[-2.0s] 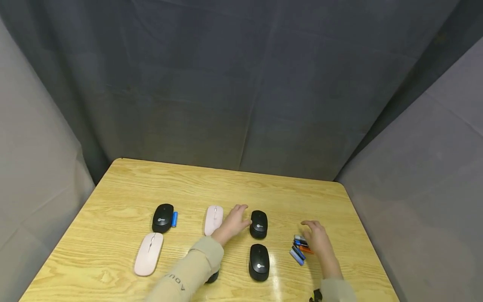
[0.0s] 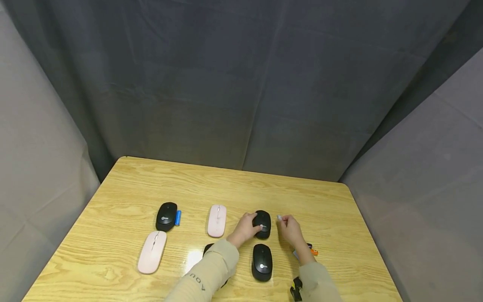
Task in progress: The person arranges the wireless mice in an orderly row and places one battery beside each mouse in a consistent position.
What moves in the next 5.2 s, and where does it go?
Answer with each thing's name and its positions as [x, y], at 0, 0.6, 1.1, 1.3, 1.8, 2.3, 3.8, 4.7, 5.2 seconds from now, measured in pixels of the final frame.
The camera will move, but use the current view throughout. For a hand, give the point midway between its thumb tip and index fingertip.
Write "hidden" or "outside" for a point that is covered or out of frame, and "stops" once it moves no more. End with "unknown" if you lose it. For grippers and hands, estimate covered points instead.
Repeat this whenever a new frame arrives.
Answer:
pale gray-blue battery: [281, 219] [275, 222] stops
blue and black battery: [309, 245] [309, 245] [309, 245] [309, 245] [309, 245] [309, 245] [309, 245] [301, 242] [298, 229]
left hand: [266, 218] [266, 218] [266, 218] [265, 218] [266, 218] [265, 215] [172, 227] [163, 240] [163, 240]
right hand: [287, 218] [281, 222] [280, 221] [280, 221] [281, 220] [282, 217] [305, 240] [303, 240] [301, 226]

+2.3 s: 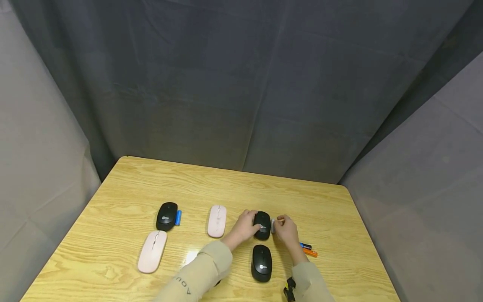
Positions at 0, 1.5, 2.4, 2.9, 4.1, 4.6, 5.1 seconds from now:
blue and black battery: [306, 246] [306, 246] [300, 242] [298, 229] [207, 227] [178, 244] [170, 252]
left hand: [265, 216] [172, 226] [164, 240] stops
right hand: [282, 218] [305, 241] [302, 241] [301, 227] [217, 219] [190, 235] [181, 242]

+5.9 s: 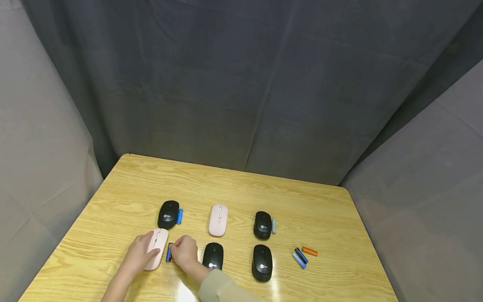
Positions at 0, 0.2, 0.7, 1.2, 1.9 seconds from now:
left hand: [165, 238] [165, 238] [165, 238] [165, 238] [184, 230]
right hand: [181, 244] [182, 243] [182, 242] [186, 230] [242, 214]

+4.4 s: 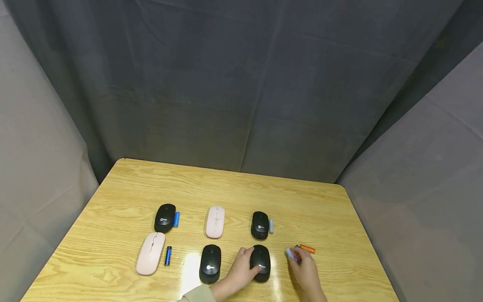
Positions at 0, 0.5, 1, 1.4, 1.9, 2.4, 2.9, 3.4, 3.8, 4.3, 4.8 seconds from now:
lavender-blue battery: [292, 256] [278, 258] [274, 263] stops
left hand: [264, 255] [264, 255] [264, 255] [264, 255] [265, 254] [264, 249] [243, 212] [220, 205] [219, 210] stops
right hand: [295, 251] [285, 252] [282, 258] [281, 259] [281, 259] [283, 251] [297, 240] [304, 245] [306, 248] [305, 250] [299, 237]

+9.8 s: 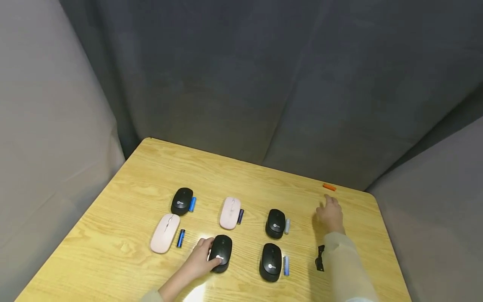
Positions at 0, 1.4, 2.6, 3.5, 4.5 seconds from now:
right hand: [328, 200] [329, 196] [330, 192] [329, 189] [327, 189]

